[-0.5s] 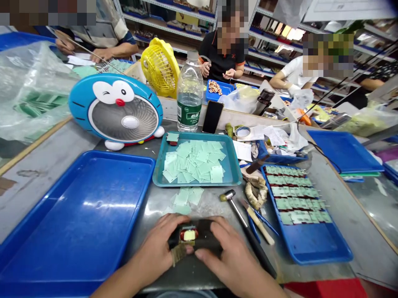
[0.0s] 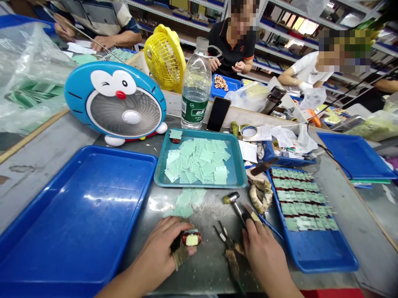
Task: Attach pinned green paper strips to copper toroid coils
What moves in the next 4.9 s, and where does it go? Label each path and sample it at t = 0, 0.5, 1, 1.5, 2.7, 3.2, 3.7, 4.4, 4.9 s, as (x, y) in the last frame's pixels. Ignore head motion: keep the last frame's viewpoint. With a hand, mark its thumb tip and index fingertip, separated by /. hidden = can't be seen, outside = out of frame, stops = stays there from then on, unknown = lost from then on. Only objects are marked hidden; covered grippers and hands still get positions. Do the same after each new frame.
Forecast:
copper toroid coil with yellow tape and green pinned strip: (192, 239) (190, 237) (189, 234) (190, 237) (183, 270) outside outside outside outside
small mallet with black handle: (247, 227) (232, 281) outside outside hidden outside outside outside outside
left hand: (192, 248)/(193, 232) (197, 246)/(197, 234) (197, 246)/(195, 233) (195, 253)/(192, 226) (193, 277)/(190, 267) outside/(183, 297) outside outside outside/(163, 289)
right hand: (246, 229)/(243, 222) (240, 274)/(235, 277) (226, 287)/(221, 281) outside/(231, 295) unknown

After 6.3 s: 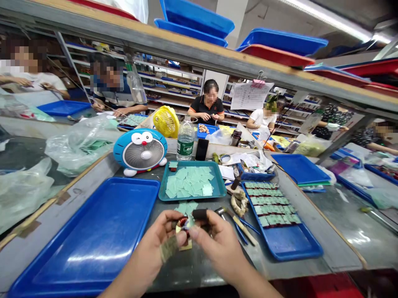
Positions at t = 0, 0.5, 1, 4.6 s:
copper toroid coil with yellow tape and green pinned strip: (184, 226) (177, 205) (182, 212) (169, 221)
blue-handled cutters: (244, 228) (244, 228) (244, 228) (206, 248)
left hand: (185, 235)/(185, 222) (174, 208)/(177, 203) (175, 213)/(188, 211) (163, 222)/(169, 208)
right hand: (194, 228)/(192, 219) (204, 226)/(200, 222) (196, 232)/(201, 208) (199, 258)/(193, 251)

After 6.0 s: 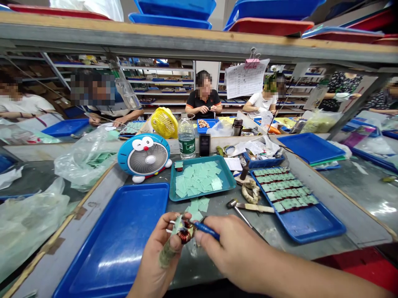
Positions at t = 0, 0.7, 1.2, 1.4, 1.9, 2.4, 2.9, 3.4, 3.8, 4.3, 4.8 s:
copper toroid coil with yellow tape and green pinned strip: (183, 229) (180, 232) (184, 229) (187, 229) (185, 222) (181, 216) (189, 209) (213, 210) (202, 233) (205, 229) (204, 229)
blue-handled cutters: (204, 229) (202, 239) (220, 214) (205, 237) (205, 218) (248, 202) (255, 206) stops
left hand: (176, 236)/(180, 217) (169, 234)/(182, 215) (175, 229)/(184, 220) (183, 228)/(184, 220) (177, 222)/(184, 206) (174, 211)/(181, 203) (181, 201)/(192, 191) (207, 220)/(203, 198) (208, 239)/(209, 228) (209, 235)/(206, 221) (207, 238)/(203, 219)
right hand: (203, 228)/(209, 238) (202, 243)/(201, 234) (209, 225)/(214, 231) (196, 238)/(197, 230) (190, 222)/(191, 217) (236, 202)/(241, 202) (236, 218)/(237, 205) (216, 224)/(213, 207) (223, 235)/(221, 229) (223, 232)/(222, 226) (209, 236)/(204, 219)

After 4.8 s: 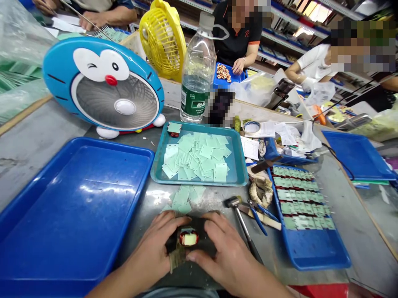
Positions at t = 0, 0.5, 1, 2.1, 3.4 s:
copper toroid coil with yellow tape and green pinned strip: (189, 238) (188, 240) (188, 237) (188, 237) (210, 268)
left hand: (190, 247)/(191, 222) (192, 243)/(195, 234) (189, 248)/(190, 223) (190, 250)/(192, 223) (195, 296)/(207, 242)
right hand: (195, 254)/(193, 231) (188, 247)/(188, 244) (208, 248)/(209, 240) (201, 250)/(200, 239) outside/(205, 264)

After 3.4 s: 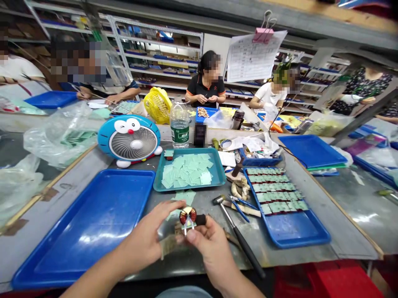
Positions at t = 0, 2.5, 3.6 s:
left hand: (181, 239)/(185, 205) (273, 220)/(277, 213) (302, 235)/(305, 223)
right hand: (187, 234)/(188, 222) (310, 197)/(313, 198) (310, 208)/(307, 201)

